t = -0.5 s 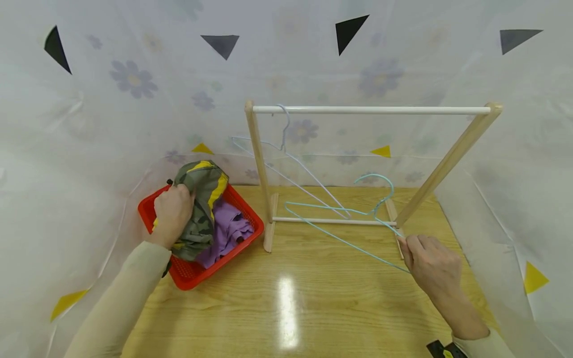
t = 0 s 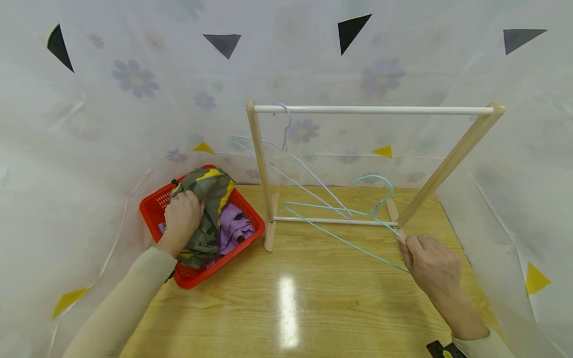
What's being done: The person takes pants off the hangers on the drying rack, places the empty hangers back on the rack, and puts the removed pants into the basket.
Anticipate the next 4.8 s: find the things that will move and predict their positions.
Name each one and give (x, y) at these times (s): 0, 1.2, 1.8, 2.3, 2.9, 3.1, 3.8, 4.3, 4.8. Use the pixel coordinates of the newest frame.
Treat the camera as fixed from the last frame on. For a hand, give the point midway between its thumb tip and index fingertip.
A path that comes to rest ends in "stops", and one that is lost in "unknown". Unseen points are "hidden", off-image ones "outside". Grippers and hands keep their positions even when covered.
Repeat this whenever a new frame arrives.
green and yellow camouflage pants: (204, 211) (199, 212) (199, 213) (199, 212) (194, 216) (193, 215) (189, 214) stops
left hand: (198, 201) (203, 215) (204, 219) (204, 214) (218, 214) (220, 217) unknown

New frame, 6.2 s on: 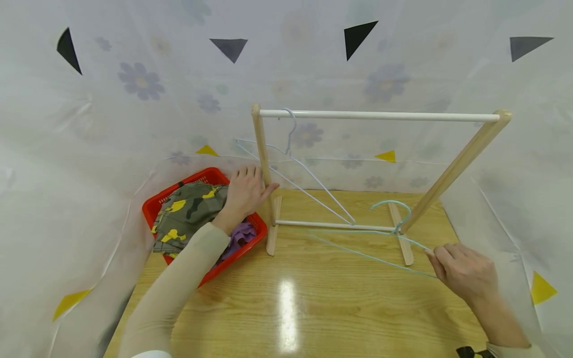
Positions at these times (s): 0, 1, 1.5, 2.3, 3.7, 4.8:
teal wire hanger: (395, 233) (408, 224) (412, 209) (418, 185) (406, 142) (396, 156)
right hand: (441, 259) (452, 248) (460, 238) (467, 217) (453, 171) (438, 181)

